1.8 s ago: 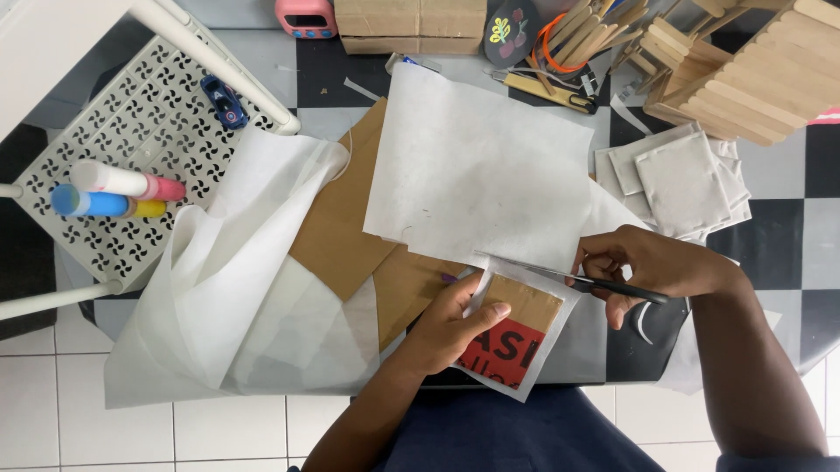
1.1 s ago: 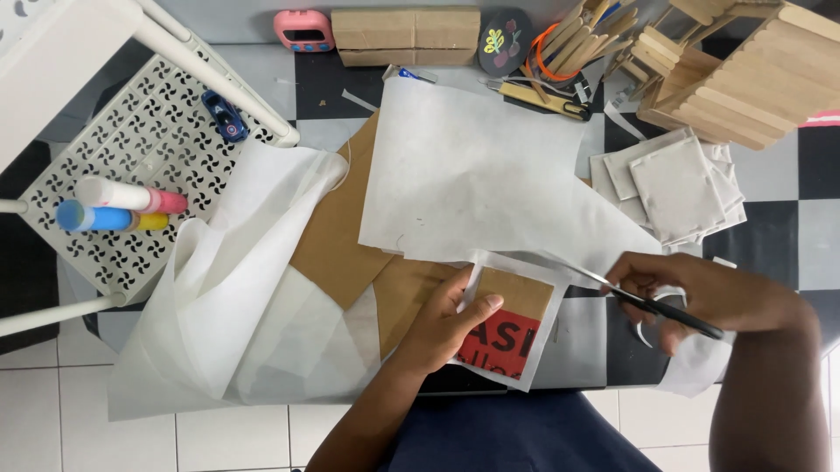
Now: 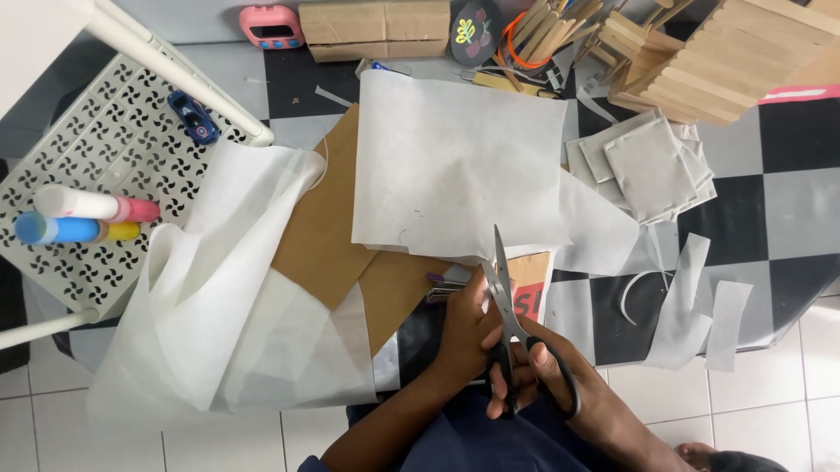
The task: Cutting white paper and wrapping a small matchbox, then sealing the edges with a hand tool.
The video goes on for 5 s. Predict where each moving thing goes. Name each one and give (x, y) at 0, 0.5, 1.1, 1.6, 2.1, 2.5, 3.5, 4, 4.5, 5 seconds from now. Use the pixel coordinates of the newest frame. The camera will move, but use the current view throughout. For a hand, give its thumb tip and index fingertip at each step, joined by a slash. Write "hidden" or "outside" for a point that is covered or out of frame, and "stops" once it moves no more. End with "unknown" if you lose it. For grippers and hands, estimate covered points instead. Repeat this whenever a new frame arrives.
black-handled scissors: (511, 325) (502, 325) (511, 340) (593, 220) (537, 212) stops
cardboard square with white paper covering: (526, 288) (525, 287) (525, 292) (470, 297) (424, 266) (440, 267) (432, 269) (434, 289) (439, 301) (438, 299)
flat white paper sheet: (462, 168) (465, 169) (456, 168) (445, 160) stops
left hand: (508, 290)/(509, 297) (512, 292)/(497, 308) (502, 283)/(505, 295) (453, 275)/(448, 290) (408, 248)/(413, 241) (431, 255)/(436, 245) (421, 255)/(429, 251) (425, 268)/(439, 250) (426, 283)/(431, 259) (429, 287)/(430, 263)
right hand: (536, 343)/(485, 348) (515, 341)/(479, 343) (557, 404)/(483, 368) (589, 266)/(611, 205) (549, 238)/(558, 204) (465, 284)/(471, 265) (458, 277)/(466, 259) (459, 245)/(452, 236) (466, 267)/(456, 258) (466, 269)/(456, 252)

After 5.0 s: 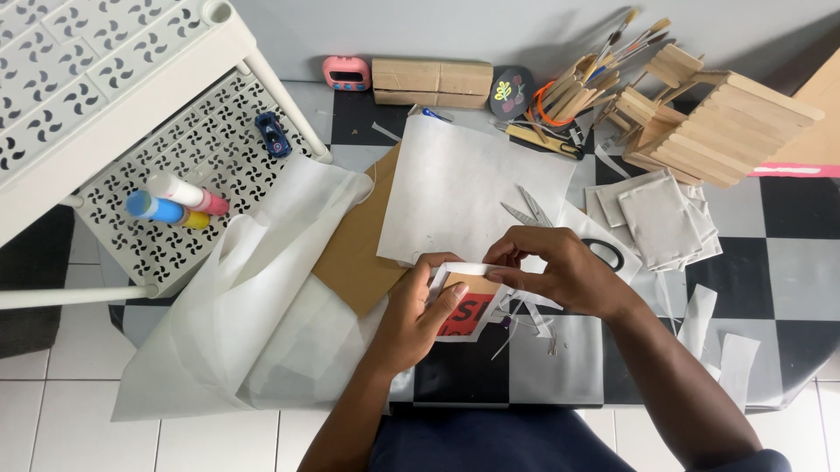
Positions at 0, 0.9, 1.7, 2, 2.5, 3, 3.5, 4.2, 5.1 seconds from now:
cardboard square with white paper covering: (466, 303) (475, 256) (442, 220) (465, 233) (473, 240) (471, 242) (474, 238) (468, 245) (482, 304)
small purple stapler: (469, 309) (469, 309) (478, 309) (496, 291) (493, 297) (495, 296) (491, 295) (492, 292) (560, 288)
left hand: (459, 291)/(460, 272) (484, 294)/(475, 309) (460, 269)/(448, 268) (486, 272)/(472, 275) (493, 278)/(478, 277) (484, 285)/(475, 272) (481, 278)/(472, 264) (509, 299)/(490, 270) (461, 314)/(462, 302)
right hand: (494, 278)/(486, 262) (497, 299)/(507, 318) (472, 319)/(480, 291) (497, 298)/(499, 285) (496, 308)/(499, 290) (498, 303)/(503, 292) (494, 307)/(499, 292) (494, 300)/(499, 290) (512, 306)/(526, 275)

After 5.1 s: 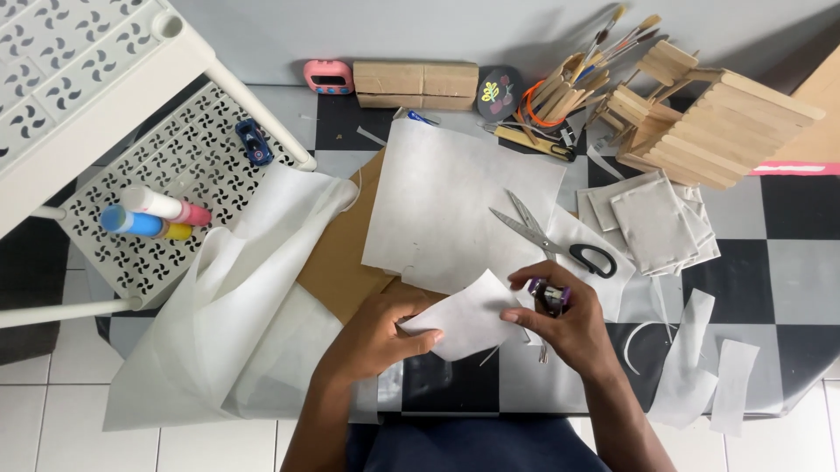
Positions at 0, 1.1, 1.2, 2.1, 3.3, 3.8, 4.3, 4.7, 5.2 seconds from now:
cardboard square with white paper covering: (467, 316) (461, 250) (463, 249) (454, 239) (466, 230) (461, 234) (460, 240) (445, 242) (452, 254)
small purple stapler: (550, 296) (541, 301) (541, 297) (522, 285) (523, 276) (518, 286) (516, 291) (499, 291) (483, 300)
left hand: (443, 328)/(446, 314) (480, 267)/(475, 265) (478, 264)/(478, 265) (463, 262)/(468, 274) (482, 270)/(461, 259) (466, 278)/(457, 261) (468, 286)/(459, 273) (463, 283)/(444, 275) (464, 297)/(446, 283)
right hand: (499, 316)/(514, 284) (503, 287)/(503, 295) (501, 286)/(499, 294) (486, 283)/(484, 282) (488, 263)/(492, 282) (478, 274)/(494, 298) (478, 281)/(479, 292) (465, 291)/(471, 280) (484, 303)/(473, 289)

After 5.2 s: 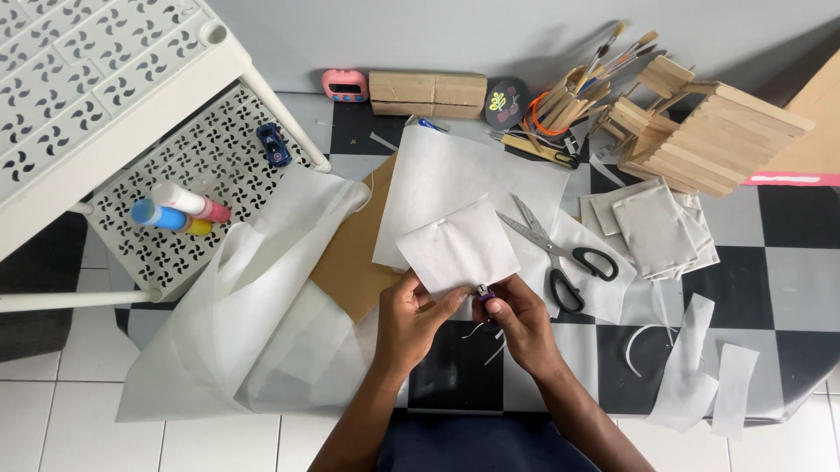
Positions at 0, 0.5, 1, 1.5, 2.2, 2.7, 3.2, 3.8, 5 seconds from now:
cardboard square with white paper covering: (458, 249) (457, 251) (456, 251) (459, 250) (459, 250) (459, 249) (455, 245) (472, 269) (472, 264)
small purple stapler: (487, 296) (483, 296) (482, 294) (487, 288) (487, 290) (487, 287) (482, 282) (535, 275) (531, 276)
left hand: (469, 290)/(452, 277) (470, 295)/(453, 278) (468, 290)/(451, 270) (480, 288)/(464, 274) (470, 277)/(465, 283) (473, 280)/(465, 280) (494, 280)/(481, 303) (453, 297)/(444, 300) (476, 275)/(482, 280)
right hand: (488, 298)/(477, 286) (487, 301)/(479, 289) (484, 295)/(476, 288) (485, 288)/(477, 285) (488, 293)/(480, 289) (489, 288)/(480, 288) (483, 278)/(474, 283) (496, 273)/(507, 272) (483, 278)/(495, 274)

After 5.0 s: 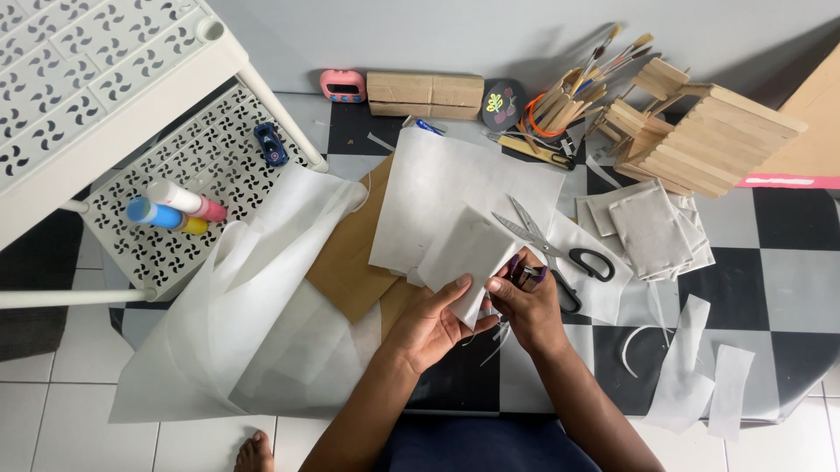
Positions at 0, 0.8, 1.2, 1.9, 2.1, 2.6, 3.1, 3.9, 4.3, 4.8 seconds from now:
cardboard square with white paper covering: (469, 262) (459, 253) (464, 250) (464, 244) (466, 245) (469, 244) (467, 248) (473, 245) (470, 245) (475, 255)
small purple stapler: (528, 274) (527, 279) (524, 277) (518, 274) (517, 278) (520, 280) (515, 283) (523, 285) (493, 288) (486, 290)
left hand: (473, 273)/(479, 278) (475, 279)/(465, 271) (495, 283)/(472, 261) (469, 275)/(463, 259) (470, 278)/(463, 260) (473, 276)/(469, 260) (470, 279)/(461, 264) (472, 279)/(465, 264) (469, 279)/(461, 264) (469, 286)/(461, 265)
right hand: (480, 276)/(492, 273) (489, 274)/(492, 277) (485, 272)/(497, 292) (484, 269)/(507, 292) (478, 274)/(505, 296) (480, 274)/(486, 284) (481, 278)/(503, 300) (487, 278)/(498, 294) (494, 294)/(468, 274) (481, 301)/(483, 293)

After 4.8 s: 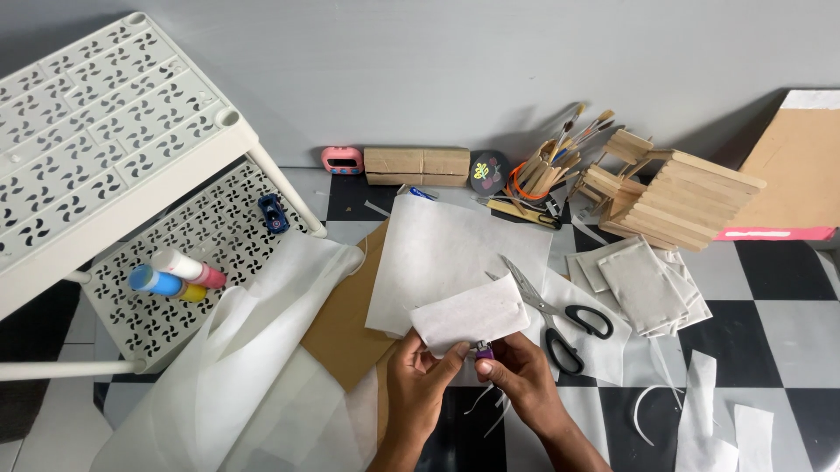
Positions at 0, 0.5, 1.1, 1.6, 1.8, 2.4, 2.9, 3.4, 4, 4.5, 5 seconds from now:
cardboard square with white paper covering: (470, 315) (470, 316) (469, 316) (463, 316) (460, 325) (454, 319) (433, 317) (437, 316) (464, 333) (455, 310) (450, 318)
small purple stapler: (483, 351) (482, 351) (481, 350) (477, 346) (474, 348) (473, 347) (511, 344) (516, 344) (515, 346) (510, 336) (504, 336)
left hand: (465, 346)/(456, 326) (465, 346)/(456, 326) (464, 346)/(455, 325) (474, 352)/(453, 325) (478, 353)/(471, 338) (449, 348)/(446, 329) (418, 336)/(417, 319) (434, 337)/(427, 308) (445, 347)/(447, 325) (450, 327)/(450, 304) (454, 337)/(455, 313)
right hand: (478, 363)/(481, 355) (476, 361)/(479, 357) (476, 358)/(476, 353) (471, 352)/(471, 351) (470, 352)/(476, 358) (467, 353)/(468, 352) (484, 349)/(487, 341) (486, 340)/(486, 348) (475, 343)/(503, 356) (479, 333)/(491, 344) (472, 336)/(483, 344)

